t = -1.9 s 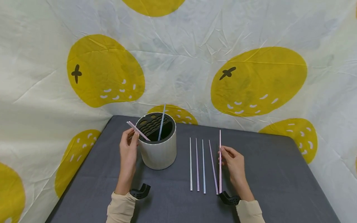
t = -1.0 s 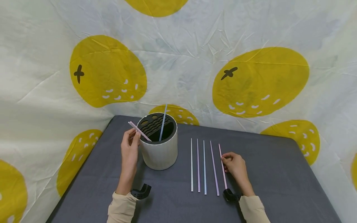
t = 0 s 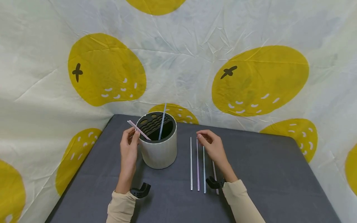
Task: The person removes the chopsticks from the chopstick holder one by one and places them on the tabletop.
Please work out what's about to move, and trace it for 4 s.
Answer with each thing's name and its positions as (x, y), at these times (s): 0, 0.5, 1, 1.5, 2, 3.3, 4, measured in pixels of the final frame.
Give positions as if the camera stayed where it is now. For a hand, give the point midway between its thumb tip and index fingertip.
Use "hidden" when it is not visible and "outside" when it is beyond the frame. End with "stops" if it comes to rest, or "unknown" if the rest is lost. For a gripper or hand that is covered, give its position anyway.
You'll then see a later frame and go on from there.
blue chopstick: (162, 125) (162, 125) (162, 125) (162, 129) (176, 119) (224, 157) (233, 167)
right hand: (201, 135) (174, 122) (165, 123) (165, 124) (184, 114) (229, 144) (235, 154)

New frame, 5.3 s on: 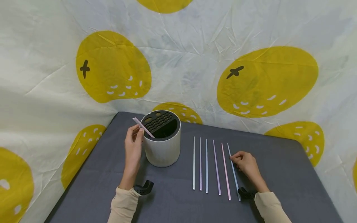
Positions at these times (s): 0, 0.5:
right hand: (236, 160) (226, 149)

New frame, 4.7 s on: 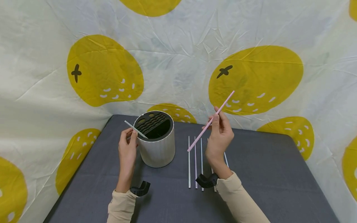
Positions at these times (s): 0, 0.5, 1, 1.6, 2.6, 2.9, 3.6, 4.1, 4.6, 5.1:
pink chopstick: (211, 121) (227, 137) (233, 155) (234, 168) stops
pale green chopstick: (138, 131) (138, 131) (138, 131) (138, 131) (138, 131) (138, 131) (138, 131) (138, 131) (140, 131) (156, 121)
right hand: (219, 112) (234, 126) (237, 143) (237, 158) (215, 147) (198, 134) (159, 129) (144, 135) (143, 136) (159, 120)

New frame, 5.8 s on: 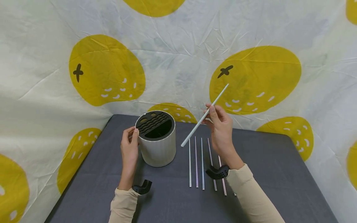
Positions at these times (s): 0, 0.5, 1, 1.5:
pale green chopstick: (205, 115) (226, 137) (244, 158) (247, 167)
right hand: (212, 108) (229, 127) (244, 146) (248, 158)

